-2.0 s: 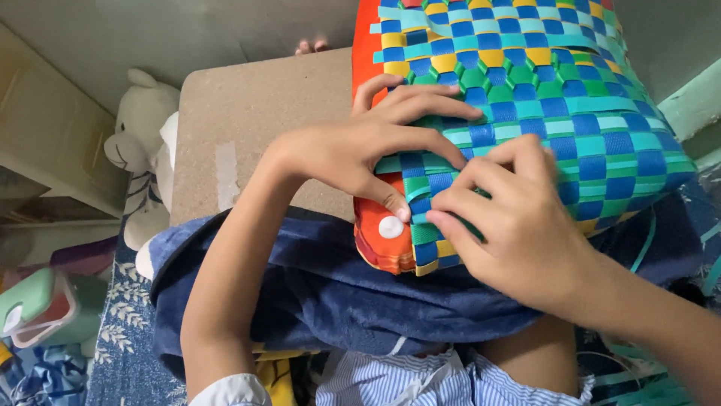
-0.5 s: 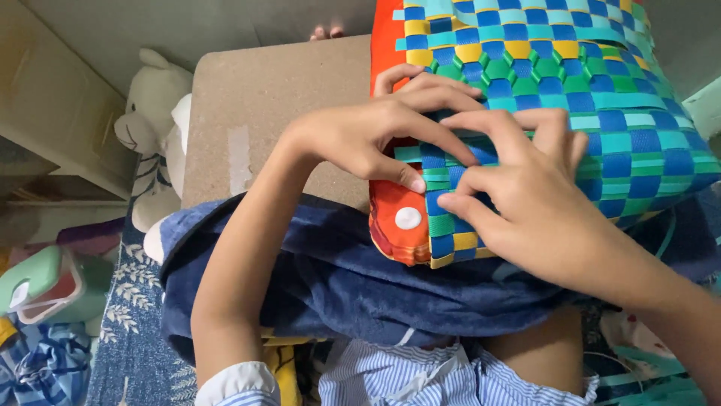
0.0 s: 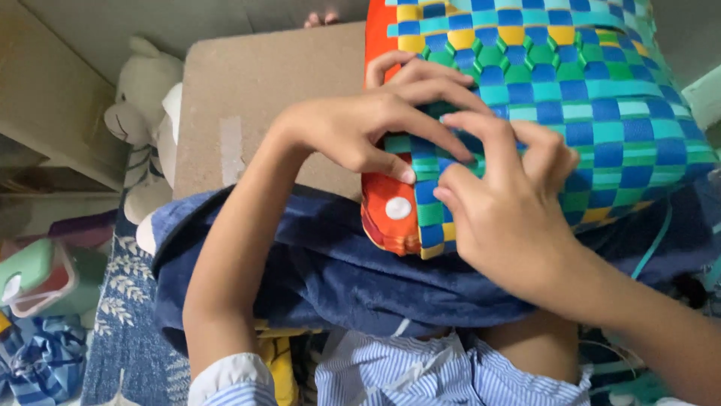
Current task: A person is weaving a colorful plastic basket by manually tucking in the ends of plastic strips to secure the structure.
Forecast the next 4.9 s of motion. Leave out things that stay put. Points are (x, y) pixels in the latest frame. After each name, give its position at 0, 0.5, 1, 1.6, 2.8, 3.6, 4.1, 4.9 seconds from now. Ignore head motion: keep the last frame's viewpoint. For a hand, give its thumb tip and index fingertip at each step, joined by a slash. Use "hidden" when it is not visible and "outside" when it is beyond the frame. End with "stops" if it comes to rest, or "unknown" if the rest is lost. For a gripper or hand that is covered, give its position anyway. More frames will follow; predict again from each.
left hand: (386, 186)/(453, 162) (397, 188)/(451, 160) (403, 193)/(451, 166) (402, 201)/(451, 170) (400, 198)/(452, 166) (409, 196)/(450, 166) stops
right hand: (444, 190)/(450, 185) (435, 184)/(450, 172) (459, 194)/(445, 187) (451, 193)/(445, 194) (453, 208)/(442, 197) (457, 202)/(445, 195) (453, 195)/(450, 191) (473, 209)/(452, 199)

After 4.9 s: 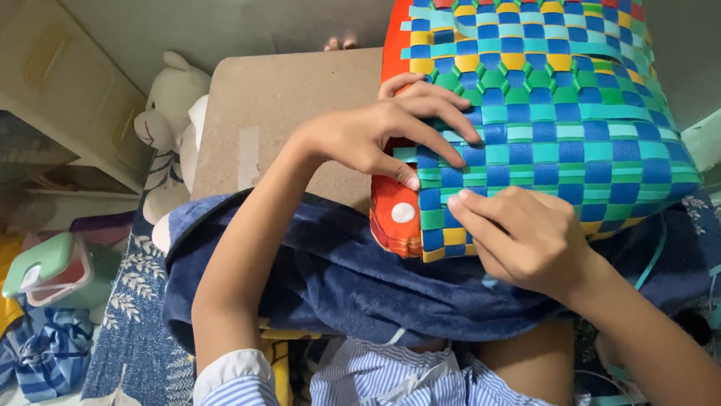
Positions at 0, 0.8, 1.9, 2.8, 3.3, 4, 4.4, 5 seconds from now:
colorful woven plastic basket: (532, 113) (529, 115) (562, 88) (555, 110) (542, 106) stops
left hand: (413, 201)/(450, 171) (413, 195)/(453, 168) (519, 252)/(573, 227) (514, 187)/(551, 117) (415, 219)/(403, 189) (595, 387)/(667, 376) (582, 359)/(595, 328) (602, 370)/(643, 361)
right hand: (474, 212)/(455, 201) (507, 213)/(488, 185) (662, 312)/(718, 295) (674, 270)/(677, 269) outside (677, 299)/outside (662, 305)/(701, 317) outside

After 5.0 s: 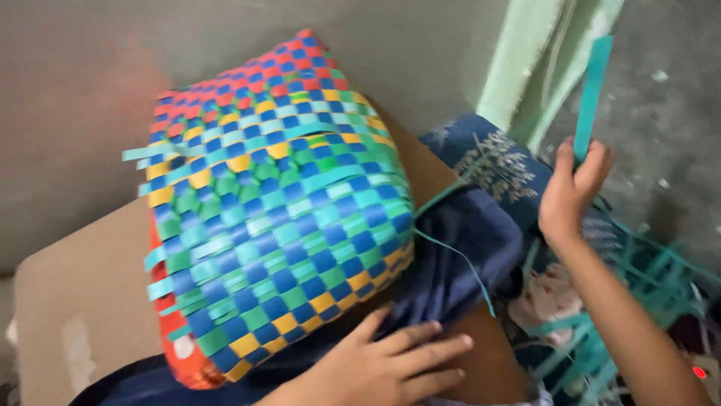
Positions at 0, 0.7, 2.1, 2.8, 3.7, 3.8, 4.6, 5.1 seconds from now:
wide teal plastic strip: (586, 124) (424, 294) (283, 249) (266, 329) (280, 281) (278, 287) (238, 300) (240, 302)
left hand: (430, 395)/(458, 365) (355, 319)/(366, 283) (163, 208)/(154, 198) (282, 296)/(290, 283) (264, 266)/(248, 231) (258, 264)/(243, 233) (260, 272)/(242, 254) (249, 262)/(233, 249)
right hand: (564, 153)/(576, 154) (428, 322)/(425, 292) (565, 166)/(563, 157) (394, 335)/(385, 294) (377, 270)/(371, 255) (373, 273)/(368, 259) (359, 282)/(355, 266) (360, 291)/(355, 272)

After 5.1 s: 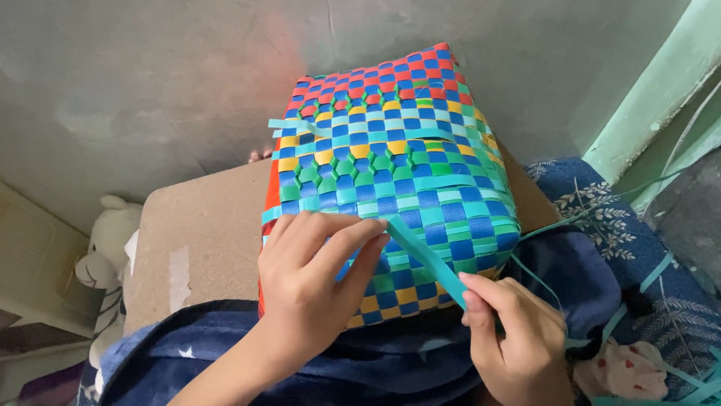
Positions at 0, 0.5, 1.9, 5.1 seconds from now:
wide teal plastic strip: (439, 268) (443, 273) (440, 302) (631, 240)
left hand: (382, 238)/(378, 223) (379, 239)/(384, 226) (400, 273)/(405, 273) outside
right hand: (465, 296)/(467, 276) (468, 298)/(468, 278) (444, 325)/(428, 345) (646, 266)/(641, 260)

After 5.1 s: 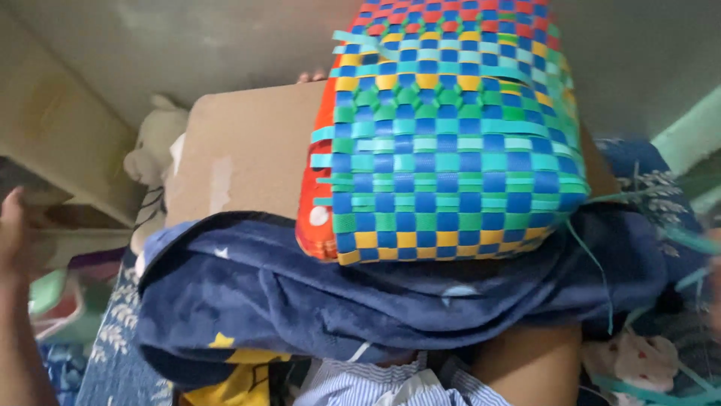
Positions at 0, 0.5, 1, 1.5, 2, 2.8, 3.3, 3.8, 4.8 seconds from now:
colorful woven plastic basket: (442, 126) (442, 126) (444, 129) (430, 136) (434, 135) (473, 103) (469, 105) (469, 108) (471, 103)
wide teal plastic strip: (689, 239) (612, 254) (605, 217) outside outside (591, 307) (623, 302) (611, 296) (491, 250)
left hand: (35, 180)/(45, 173) (466, 248)/(453, 165) (446, 252)/(473, 212) (406, 236)/(424, 208) (389, 198)/(405, 200) (430, 202)/(431, 164) (434, 237)/(525, 144) (421, 233)/(513, 151) (436, 235)/(510, 152)
right hand: (698, 269)/(694, 262) (631, 260)/(620, 240) (585, 229)/(593, 172) (540, 191)/(558, 111) (536, 191)/(557, 136) (593, 317)/(594, 305) (508, 244)/(508, 245) (492, 223)/(492, 237) (480, 228)/(484, 243)

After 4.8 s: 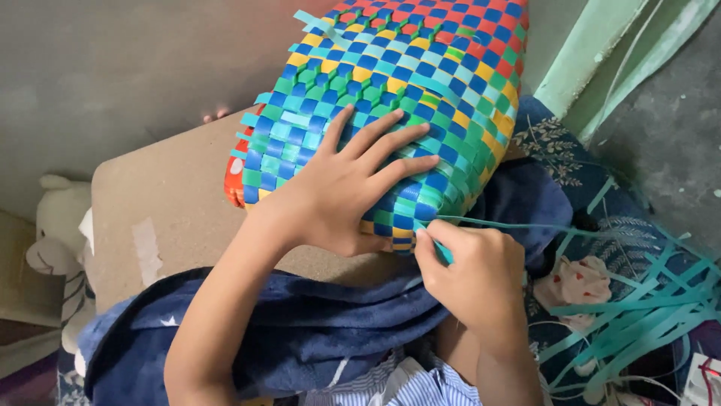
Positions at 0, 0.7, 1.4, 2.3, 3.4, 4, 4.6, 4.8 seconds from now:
wide teal plastic strip: (443, 253) (433, 227) (467, 249) (533, 268) (449, 251) (444, 241) (447, 252) (452, 251)
right hand: (427, 235)/(434, 248) (429, 233)/(439, 236) (451, 244)/(463, 226) (433, 233)/(426, 224) (437, 257)/(439, 238) (439, 237)/(443, 232) (437, 232)/(440, 236) (437, 231)/(444, 239)

